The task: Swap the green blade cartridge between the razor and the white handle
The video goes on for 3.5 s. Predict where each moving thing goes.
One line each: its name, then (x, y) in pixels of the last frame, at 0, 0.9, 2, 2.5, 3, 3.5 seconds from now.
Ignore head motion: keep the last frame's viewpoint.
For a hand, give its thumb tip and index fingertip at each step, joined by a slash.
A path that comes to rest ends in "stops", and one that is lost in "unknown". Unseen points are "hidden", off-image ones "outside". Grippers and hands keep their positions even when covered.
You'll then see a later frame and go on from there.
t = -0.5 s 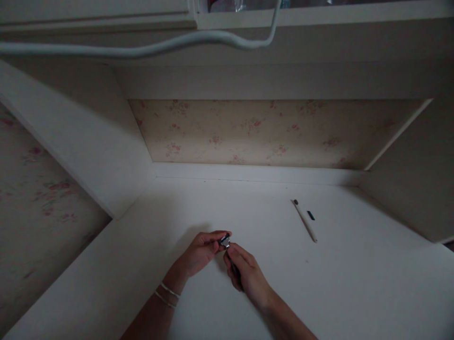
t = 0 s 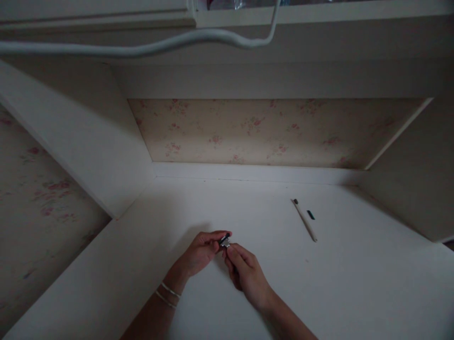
black razor with green cartridge: (230, 257) (230, 261) (233, 267) (235, 254) (233, 255) (231, 248)
left hand: (218, 245)/(224, 235) (217, 248)/(224, 240) (215, 250)/(221, 240) (217, 239)/(223, 227) (222, 234)/(225, 231) (220, 231)/(223, 228)
right hand: (229, 245)/(229, 263) (228, 248)/(226, 263) (227, 249)/(224, 270) (230, 242)/(224, 244) (232, 239)/(222, 244) (225, 246)/(221, 238)

